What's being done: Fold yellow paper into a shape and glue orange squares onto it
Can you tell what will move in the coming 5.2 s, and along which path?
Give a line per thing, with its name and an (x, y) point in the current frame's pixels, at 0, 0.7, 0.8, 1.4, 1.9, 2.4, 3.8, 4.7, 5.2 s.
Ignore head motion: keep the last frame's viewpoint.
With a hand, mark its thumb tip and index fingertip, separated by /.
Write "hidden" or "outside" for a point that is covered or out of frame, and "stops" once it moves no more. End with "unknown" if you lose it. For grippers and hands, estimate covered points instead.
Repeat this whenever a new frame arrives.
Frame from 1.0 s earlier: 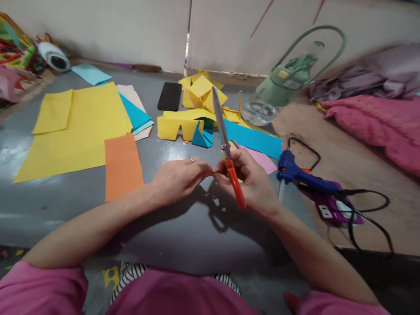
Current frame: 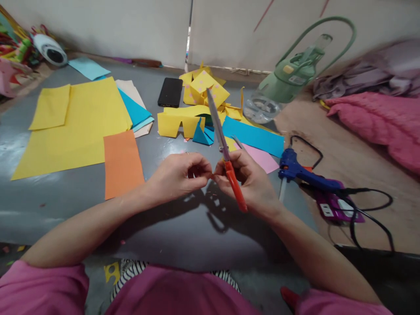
scissors with red and yellow handles: (227, 160) (241, 147) (239, 151) (244, 146) (235, 169) (227, 173) stops
small orange paper piece: (212, 176) (214, 167) (213, 170) (215, 168) (200, 138) (185, 123) (189, 127) (187, 124) (190, 129)
left hand: (203, 176)/(207, 177) (214, 175)/(209, 175) (211, 178)/(208, 179) (215, 176)/(215, 173) (202, 139)/(201, 145) (186, 121)/(185, 128) (190, 126)/(189, 131) stops
right hand: (207, 183)/(222, 167) (210, 170)/(227, 161) (210, 174)/(226, 162) (213, 168)/(228, 161) (224, 196)/(223, 177) (236, 195)/(218, 186) (235, 192)/(222, 187) (238, 190)/(221, 188) (238, 195)/(221, 190)

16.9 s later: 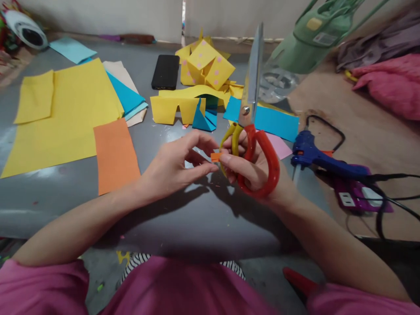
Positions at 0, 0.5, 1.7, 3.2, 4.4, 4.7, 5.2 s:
scissors with red and yellow handles: (248, 124) (242, 127) (267, 125) (253, 126) (257, 132) (238, 134) (234, 129)
left hand: (220, 166)/(217, 152) (219, 163)/(219, 154) (213, 150)/(206, 149) (215, 153)/(207, 152) (218, 156)/(209, 155) (215, 161)/(211, 160) (222, 171)/(220, 162)
right hand: (214, 153)/(225, 148) (214, 156)/(223, 151) (215, 160)/(232, 145) (214, 155)/(227, 147) (212, 163)/(232, 146) (207, 167)/(227, 149) (214, 164)/(220, 154)

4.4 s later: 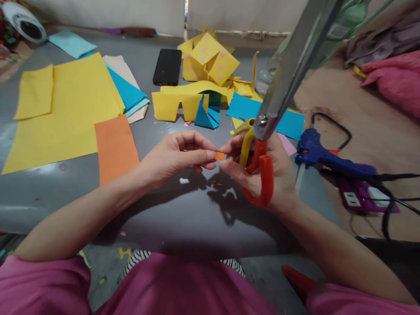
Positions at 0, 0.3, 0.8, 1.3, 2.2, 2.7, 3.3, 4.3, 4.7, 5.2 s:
scissors with red and yellow handles: (264, 129) (244, 131) (239, 126) (240, 128) (257, 145) (251, 120) (243, 125) (235, 134) (235, 137) (234, 151)
small orange paper piece: (219, 156) (219, 161) (219, 164) (219, 164) (216, 170) (214, 150) (219, 161) (218, 167) (212, 147) (194, 115)
left hand: (222, 154)/(212, 153) (219, 159)/(215, 158) (226, 169)/(224, 160) (219, 163)/(212, 163) (214, 169)/(209, 170) (215, 146)/(206, 152) (221, 166)/(223, 156) (222, 174)/(214, 174) (216, 148)/(206, 154) (193, 119)/(189, 125)
right hand: (215, 162)/(237, 144) (211, 165)/(231, 146) (218, 162)/(224, 152) (213, 166)/(229, 151) (212, 175)/(227, 157) (215, 153)/(231, 144) (216, 159)/(228, 153) (213, 170)/(227, 153) (215, 170)/(228, 154) (222, 176)/(231, 157)

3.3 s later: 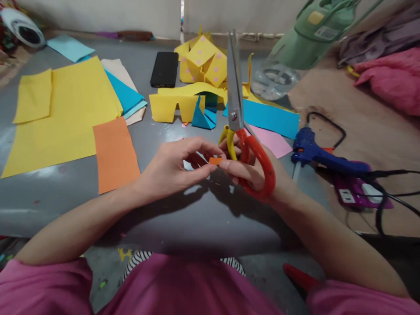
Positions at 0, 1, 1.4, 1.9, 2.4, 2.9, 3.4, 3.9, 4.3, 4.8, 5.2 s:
scissors with red and yellow handles: (238, 125) (230, 134) (230, 137) (230, 151) (228, 150) (229, 152) (228, 153) (229, 150) (228, 153) (225, 154) (231, 172)
small orange paper piece: (215, 161) (215, 166) (208, 147) (190, 117) (191, 121) (190, 121) (190, 123) (192, 116) (191, 117) (190, 120) (201, 136)
left hand: (218, 166)/(219, 156) (219, 173)/(211, 174) (212, 148)/(203, 154) (189, 120)/(185, 126) (187, 127)/(186, 131) (186, 128)/(185, 132) (186, 128)/(186, 133) (185, 124)/(186, 124) (192, 119)/(187, 129) (188, 123)/(185, 130) (199, 138)/(194, 144)
right hand: (212, 159)/(224, 152) (210, 170)/(223, 153) (211, 170)/(224, 154) (219, 176)/(228, 157) (216, 175)/(231, 158) (219, 175)/(233, 164) (217, 176)/(235, 166) (218, 172)/(232, 165) (217, 176)/(228, 166) (213, 176)/(229, 169) (219, 190)/(233, 187)

